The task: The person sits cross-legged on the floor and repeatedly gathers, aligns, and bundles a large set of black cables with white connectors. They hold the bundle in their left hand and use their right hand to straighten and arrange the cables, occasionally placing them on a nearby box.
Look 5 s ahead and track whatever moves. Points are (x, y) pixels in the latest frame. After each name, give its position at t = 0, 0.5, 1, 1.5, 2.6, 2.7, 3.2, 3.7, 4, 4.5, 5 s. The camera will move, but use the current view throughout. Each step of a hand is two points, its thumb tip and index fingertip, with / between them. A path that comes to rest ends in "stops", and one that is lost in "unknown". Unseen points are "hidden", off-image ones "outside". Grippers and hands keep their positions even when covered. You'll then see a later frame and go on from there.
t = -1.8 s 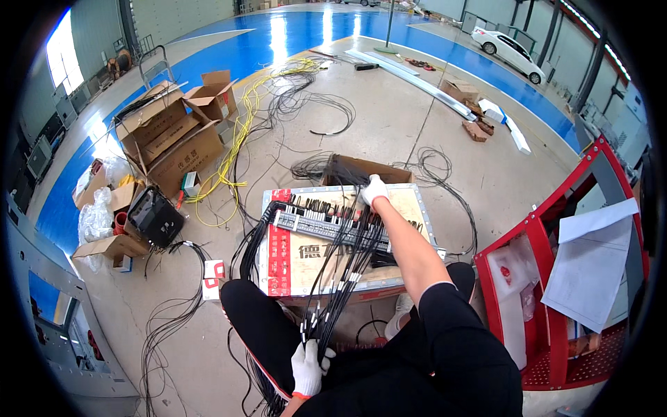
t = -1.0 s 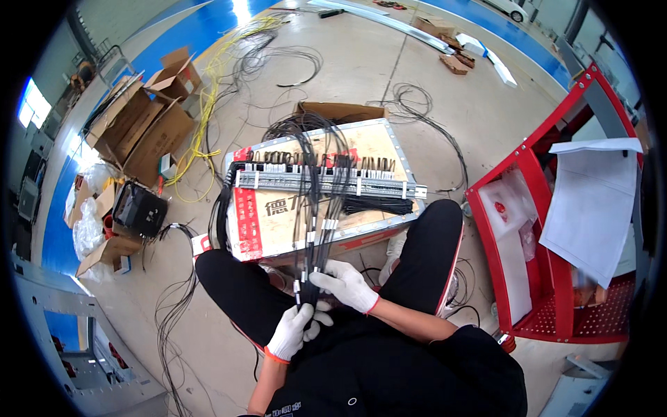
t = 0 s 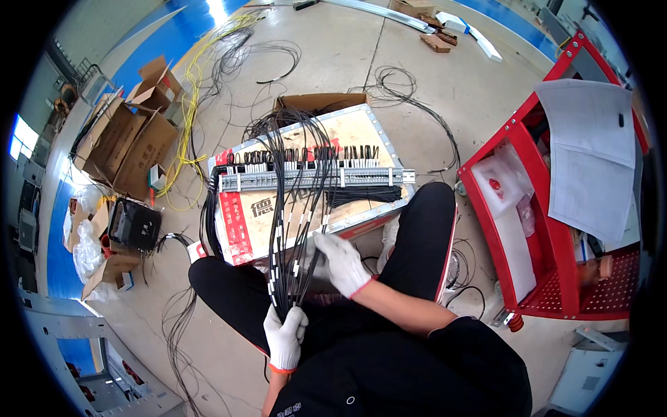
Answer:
bundle of black cables with white labels: (299, 217) (297, 222) (302, 222) (298, 226) (297, 220) (299, 219) (290, 221) (310, 230) (309, 229) (309, 235) (309, 237)
left hand: (296, 308)/(296, 309) (294, 313)/(293, 316) (293, 306)/(297, 308) (296, 311)/(298, 313) (294, 308)/(294, 311) (293, 307)/(294, 311) (285, 309)/(286, 308) (298, 322)/(296, 322) stops
right hand: (321, 236)/(310, 248) (323, 192)/(322, 201) (315, 258)/(306, 271) (323, 161)/(316, 168) (299, 227)/(294, 232) (305, 231)/(300, 237) (295, 130)/(288, 140) (310, 262)/(308, 265) (300, 276)/(295, 282) (296, 309)/(290, 313) (320, 192)/(311, 196)

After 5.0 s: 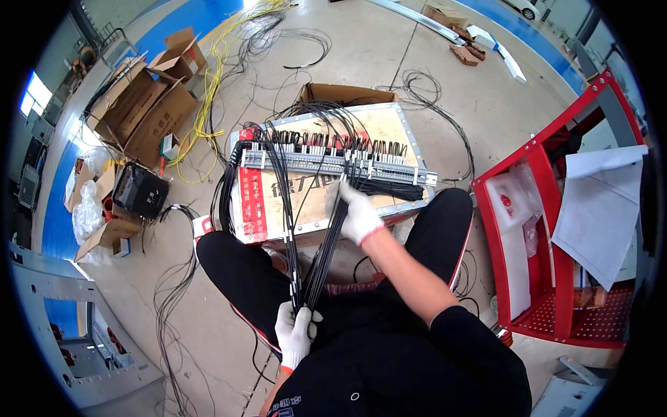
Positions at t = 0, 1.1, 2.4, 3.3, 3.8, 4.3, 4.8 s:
bundle of black cables with white labels: (327, 224) (321, 223) (306, 215) (332, 218) (322, 221) (326, 221) (329, 217)
left hand: (306, 308)/(305, 308) (303, 302)/(307, 307) (294, 301)/(298, 305) (297, 306)/(298, 309) (298, 309)/(300, 313) (298, 306)/(303, 311) (304, 305)/(311, 303)
right hand: (343, 181)/(334, 184) (314, 247)/(304, 254) (314, 136)/(304, 139) (315, 258)/(309, 274) (334, 155)/(327, 160) (303, 294)/(307, 300) (311, 276)/(306, 284)

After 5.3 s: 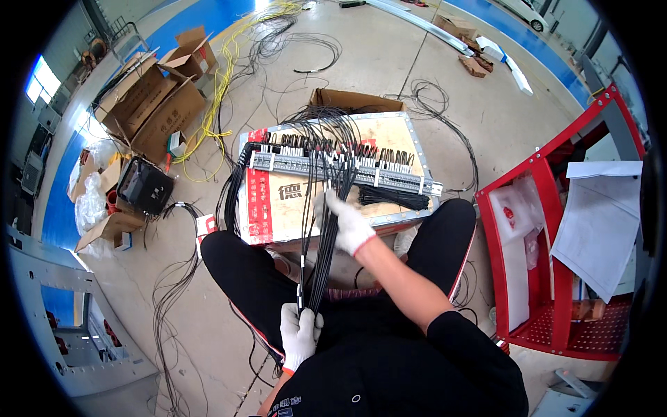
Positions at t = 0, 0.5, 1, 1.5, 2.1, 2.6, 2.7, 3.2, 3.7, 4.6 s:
bundle of black cables with white labels: (326, 224) (327, 224) (334, 223) (333, 224) (326, 219) (332, 220) (331, 219) (329, 224) (327, 218) (326, 210)
left hand: (308, 309)/(306, 313) (300, 312)/(301, 316) (301, 310)/(307, 315) (302, 314)/(307, 316) (301, 313)/(305, 317) (298, 310)/(308, 322) (299, 311)/(308, 323) (299, 310)/(310, 324) (300, 311)/(310, 325) (317, 326)/(322, 327)
right hand: (329, 191)/(317, 197) (339, 168)/(324, 171) (314, 259)/(317, 258) (311, 279)/(312, 277) (298, 268)/(292, 275) (305, 288)/(300, 294) (308, 271)/(300, 278) (325, 179)/(320, 188) (321, 204)/(313, 209) (304, 291)/(300, 284)

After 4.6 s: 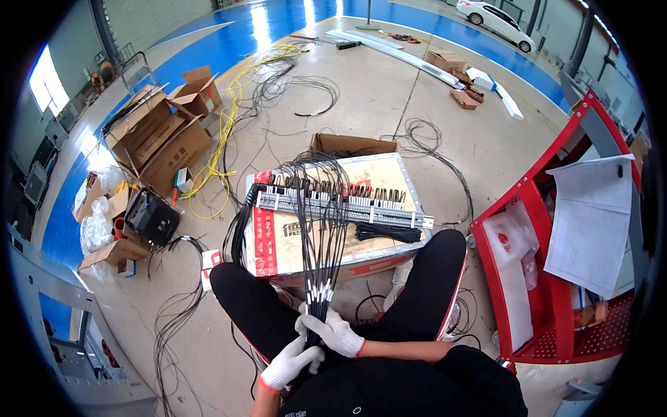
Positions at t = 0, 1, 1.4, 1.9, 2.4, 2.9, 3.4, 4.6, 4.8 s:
bundle of black cables with white labels: (324, 245) (308, 196) (342, 209) (343, 239) (329, 250) (321, 252) (325, 251) (321, 250) (315, 248)
left hand: (318, 350)/(323, 351) (316, 326)/(322, 327) (312, 318)/(317, 326) (321, 317)/(332, 321) (305, 314)/(316, 318) (313, 318)/(316, 320) (319, 316)/(322, 318) (316, 320)/(320, 322) (305, 317)/(310, 318)
right hand: (306, 316)/(302, 311) (294, 31)/(291, 32) (338, 130)/(346, 126) (358, 265)/(355, 272) (342, 246)/(341, 243) (342, 243)/(339, 235) (336, 288)/(334, 298) (320, 295)/(317, 306) (327, 272)/(318, 282)

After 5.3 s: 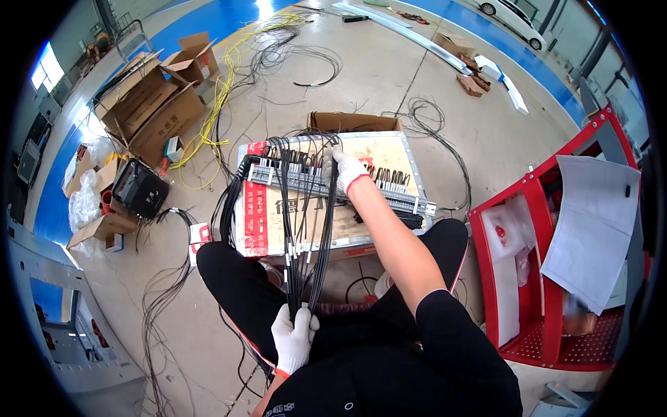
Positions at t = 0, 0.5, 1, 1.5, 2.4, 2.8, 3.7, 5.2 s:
bundle of black cables with white labels: (307, 229) (315, 229) (311, 231) (313, 230) (303, 230) (338, 240) (343, 240) (330, 243)
left hand: (303, 308)/(306, 310) (306, 308)/(312, 311) (298, 308)/(306, 310) (293, 305)/(302, 307) (293, 308)/(301, 314) (298, 321)/(305, 324) (301, 315)/(304, 318) (296, 320)/(297, 323)
right hand: (334, 145)/(325, 151) (309, 283)/(305, 292) (330, 170)/(323, 173) (310, 266)/(304, 274) (310, 147)/(297, 154) (369, 180)/(360, 180) (325, 281)/(318, 290) (339, 199)/(326, 206)

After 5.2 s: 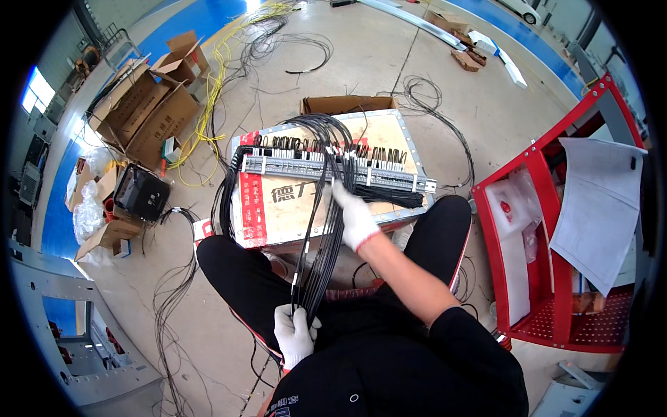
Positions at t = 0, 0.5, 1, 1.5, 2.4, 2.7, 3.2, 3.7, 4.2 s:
bundle of black cables with white labels: (331, 226) (344, 221) (335, 223) (341, 222) (333, 219) (337, 220) (322, 213) (319, 196) (318, 209)
left hand: (300, 307)/(302, 310) (303, 303)/(309, 306) (301, 306)/(308, 310) (306, 310)/(311, 315) (302, 309)/(308, 315) (305, 308)/(311, 315) (309, 306)/(305, 314) (291, 326)/(275, 310) (318, 304)/(328, 315)
right hand: (339, 181)/(326, 189) (328, 243)/(322, 245) (334, 190)/(326, 200) (310, 298)/(307, 300) (322, 220)/(316, 228) (309, 278)/(300, 284) (320, 169)/(311, 179) (296, 226)/(287, 241) (311, 272)/(304, 269)

